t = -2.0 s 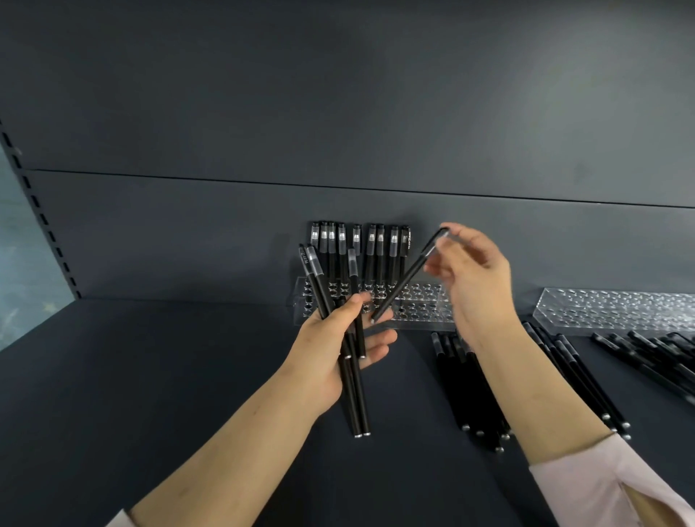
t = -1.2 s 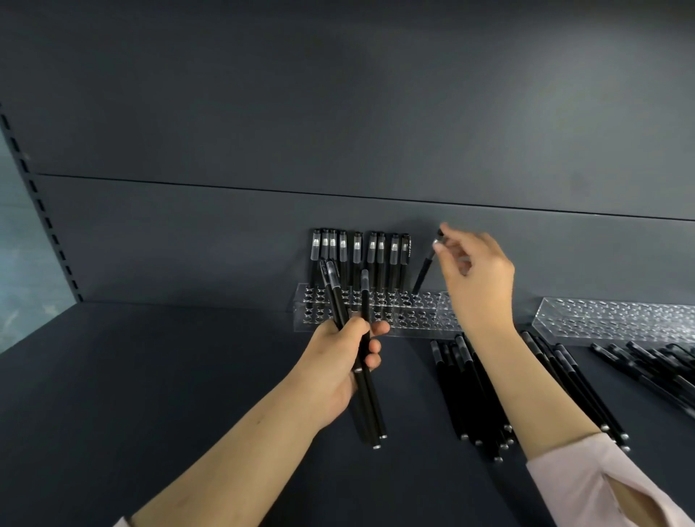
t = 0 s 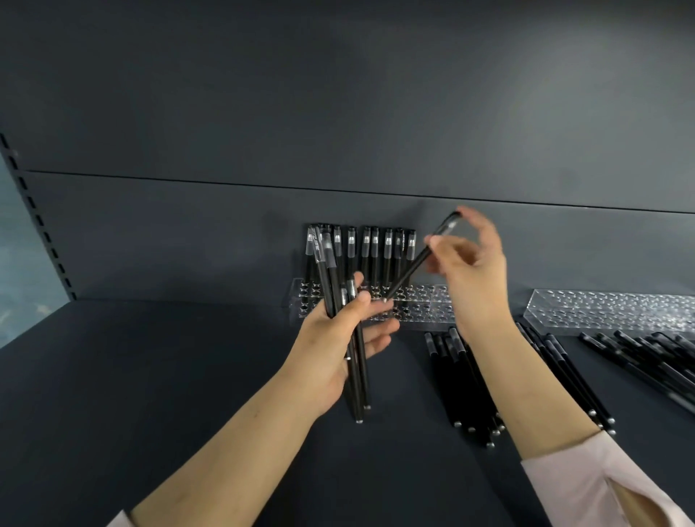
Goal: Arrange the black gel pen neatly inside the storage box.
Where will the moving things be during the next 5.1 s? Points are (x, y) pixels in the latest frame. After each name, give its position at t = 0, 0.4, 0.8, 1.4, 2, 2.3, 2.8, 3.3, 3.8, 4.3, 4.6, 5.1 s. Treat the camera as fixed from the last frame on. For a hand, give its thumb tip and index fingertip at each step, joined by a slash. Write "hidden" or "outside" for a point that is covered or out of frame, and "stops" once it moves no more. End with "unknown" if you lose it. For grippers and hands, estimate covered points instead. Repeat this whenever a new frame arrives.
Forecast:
bunch of black gel pens: (341, 321) (353, 293) (358, 308) (359, 305) (365, 306) (364, 310) (355, 309) (366, 310) (368, 303) (365, 304) (370, 300) (402, 290)
black gel pen: (421, 258) (469, 240) (444, 250) (428, 257) stops
black gel pen: hidden hidden hidden hidden (381, 294) (380, 300) (470, 249) (451, 259) (433, 261) (444, 259) stops
black gel pen: hidden hidden hidden hidden hidden hidden hidden hidden hidden (380, 292) (419, 278) (475, 258)
left hand: (371, 291)/(369, 271) (380, 297)/(385, 293) (380, 314)/(381, 317) (378, 307)/(385, 312) (384, 309)/(398, 314) (383, 310)/(397, 314) (369, 303)/(371, 321) (369, 306)/(375, 321) (371, 306)/(385, 314) (375, 309)/(389, 314) (381, 305)/(394, 305) (405, 290)/(418, 299)
right hand: (433, 241)/(454, 210) (484, 232)/(517, 199) (452, 242)/(468, 205) (438, 254)/(434, 223) (393, 260)/(383, 246) (387, 272)/(381, 253) (502, 232)/(515, 216) (467, 240)/(472, 220) (445, 259)/(442, 222) (390, 271)/(388, 254) (442, 244)/(451, 229) (493, 235)/(498, 221)

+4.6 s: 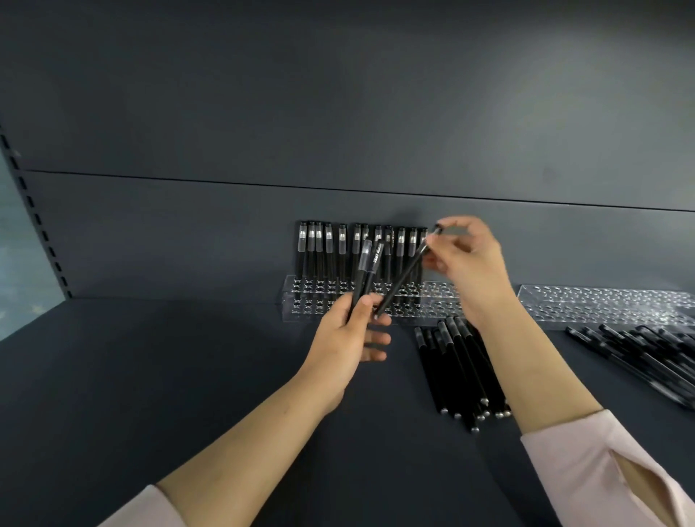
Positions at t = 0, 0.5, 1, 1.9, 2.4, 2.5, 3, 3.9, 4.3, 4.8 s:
bunch of black gel pens: (359, 293) (391, 283) (389, 279) hidden hidden hidden hidden hidden hidden hidden
black gel pen: (407, 273) (459, 253) (432, 257) stops
black gel pen: hidden hidden hidden (464, 255) (469, 251) (465, 252) (446, 258) stops
black gel pen: hidden hidden hidden (403, 283) (398, 287) (398, 285) (398, 284) (500, 249) (477, 253) (458, 259)
left hand: (369, 297)/(383, 298) (393, 283)/(406, 292) (388, 283)/(404, 291) (401, 291)/(420, 302) (391, 294)/(400, 309) (391, 297)/(399, 311) (395, 303)/(407, 298) (437, 332)/(414, 319) (428, 330)/(412, 320) (461, 340)/(408, 343)
right hand: (428, 240)/(437, 225) (477, 231)/(482, 216) (447, 250)/(440, 226) (500, 236)/(516, 223) (489, 233)/(500, 218) (482, 235)/(488, 221) (461, 249)/(456, 226) (522, 228)/(535, 218) (494, 232)/(495, 220) (483, 247)/(479, 216)

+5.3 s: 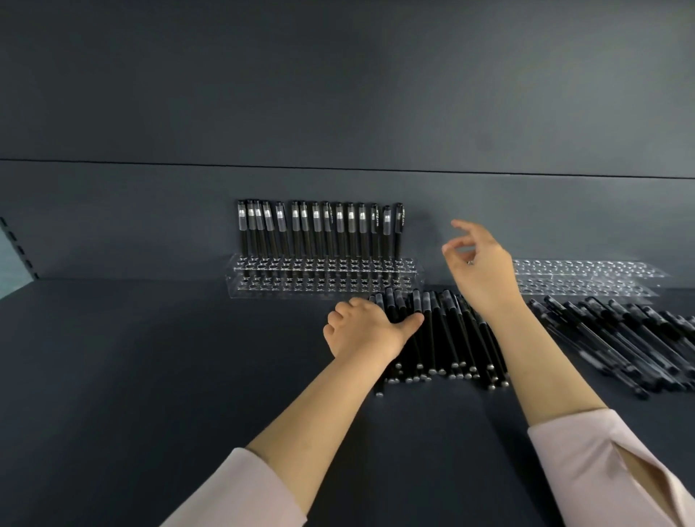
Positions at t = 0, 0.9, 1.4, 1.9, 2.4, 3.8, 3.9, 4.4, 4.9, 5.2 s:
bunch of black gel pens: (387, 342) (366, 335) (352, 329) (347, 325) (342, 321) (169, 301) (165, 301) stops
black gel pen: hidden hidden (375, 302) (441, 224) (416, 230) (404, 232) stops
black gel pen: hidden hidden hidden hidden hidden (236, 215) (223, 220) (214, 224) (226, 233) (226, 233)
left hand: (421, 310)/(352, 301) (399, 302)/(384, 310) (392, 290)/(394, 292) (366, 283)/(370, 287) (357, 284)/(363, 286) (186, 270)/(185, 277) (181, 267)/(185, 271) (179, 275)/(181, 282) (180, 272)/(184, 274) (181, 274)/(184, 276)
right hand: (447, 244)/(451, 219) (424, 250)/(419, 246) (384, 273)/(386, 266) (477, 199)/(483, 191) (433, 202)/(430, 194) (259, 198)/(266, 178) (246, 204)/(247, 183) (230, 213)/(229, 191) (229, 222)/(230, 184) (233, 223)/(235, 199)

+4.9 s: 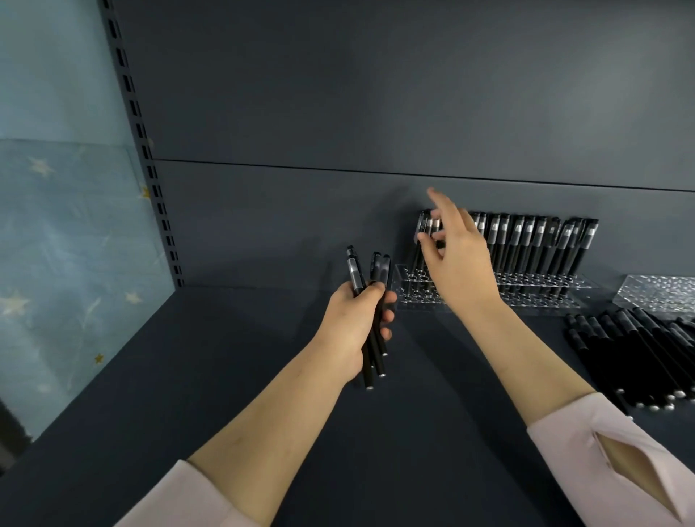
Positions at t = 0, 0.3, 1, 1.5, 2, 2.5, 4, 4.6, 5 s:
bunch of black gel pens: (368, 318) (369, 321) (389, 317) (370, 311) (375, 315) (376, 313) (389, 315) (387, 313) (386, 307)
black gel pen: hidden hidden (412, 291) (470, 230) (451, 235) (428, 241) hidden hidden hidden
black gel pen: hidden hidden hidden hidden hidden hidden (484, 232) (451, 242) (443, 248)
black gel pen: hidden hidden hidden hidden hidden hidden (402, 309) (400, 299) (401, 290)
left hand: (381, 285)/(382, 288) (383, 288)/(384, 290) (415, 282)/(417, 282) (387, 270)/(390, 281) (389, 282)/(389, 286) (389, 281)/(388, 291) (405, 286)/(415, 293) (398, 294)/(404, 298) (400, 280)/(403, 288)
right hand: (424, 234)/(428, 195) (422, 235)/(419, 210) (431, 248)/(421, 248) (502, 203)/(504, 190) (465, 210)/(466, 195) (435, 230)/(436, 206) (502, 213)/(514, 194) (461, 225)/(462, 202) (450, 236)/(450, 204)

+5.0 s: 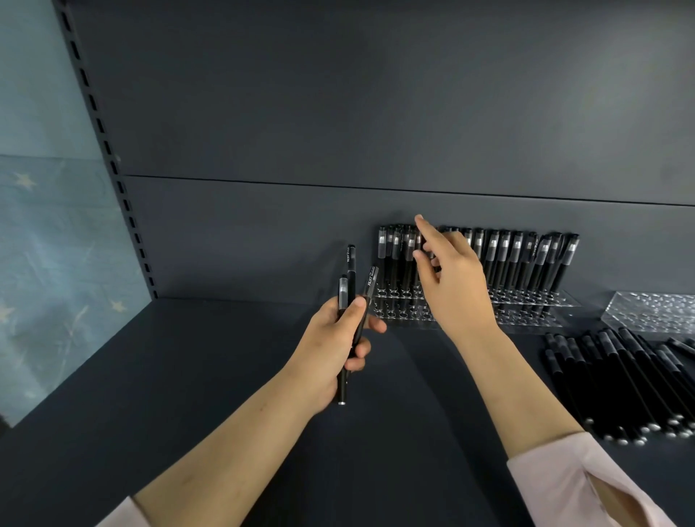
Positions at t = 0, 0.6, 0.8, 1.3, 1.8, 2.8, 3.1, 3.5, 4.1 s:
black gel pen: (364, 308) (395, 296) (453, 256) (445, 252) (428, 259) hidden hidden hidden hidden
black gel pen: hidden hidden hidden hidden hidden (395, 291) (417, 268) (458, 251) (443, 266)
black gel pen: hidden hidden hidden hidden hidden hidden (355, 343) (354, 342) (369, 312)
left hand: (362, 297)/(367, 305) (371, 299)/(381, 303) (359, 301)/(368, 311) (368, 299)/(383, 308) (362, 293)/(374, 301) (385, 301)/(403, 315) (381, 302)/(393, 320) (366, 313)/(378, 319) (361, 321)/(377, 313)
right hand: (418, 252)/(418, 219) (420, 251)/(423, 243) (487, 223)/(497, 215) (464, 221)/(468, 213) (437, 236)/(435, 222) (413, 259)/(418, 244) (446, 235)/(458, 221) (476, 225)/(487, 209) (452, 244)/(446, 225)

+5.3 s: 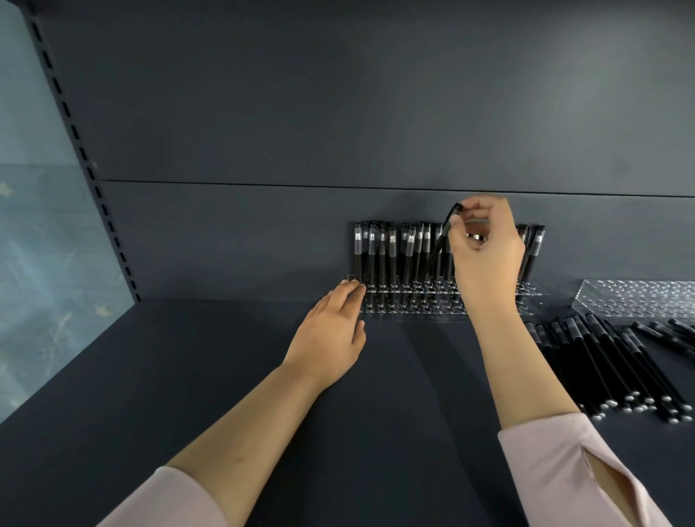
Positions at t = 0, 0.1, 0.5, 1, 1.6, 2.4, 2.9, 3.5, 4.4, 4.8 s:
black gel pen: (441, 241) (435, 245) (427, 256) (443, 259) hidden hidden hidden hidden hidden hidden
bunch of black gel pens: hidden hidden hidden hidden (566, 366) (564, 355) (565, 350) (502, 327) (389, 308) (385, 307)
black gel pen: hidden hidden hidden hidden hidden hidden hidden (533, 306) (460, 239) (447, 257)
left hand: (361, 314)/(362, 277) (361, 314)/(362, 276) (363, 317)/(360, 276) (381, 316)/(379, 282) (609, 358)/(514, 342) (603, 363)/(525, 338) (578, 355)/(562, 356) (536, 313)/(533, 312) (410, 289)/(411, 289) (409, 287)/(409, 288)
right hand: (458, 217)/(463, 204) (451, 221)/(452, 206) (429, 236)/(422, 213) (451, 248)/(443, 220) (601, 329)/(583, 322) (607, 313)/(585, 315) (611, 312)/(588, 311) (529, 283)/(526, 267) (459, 234)/(468, 201) (448, 249)/(447, 215)

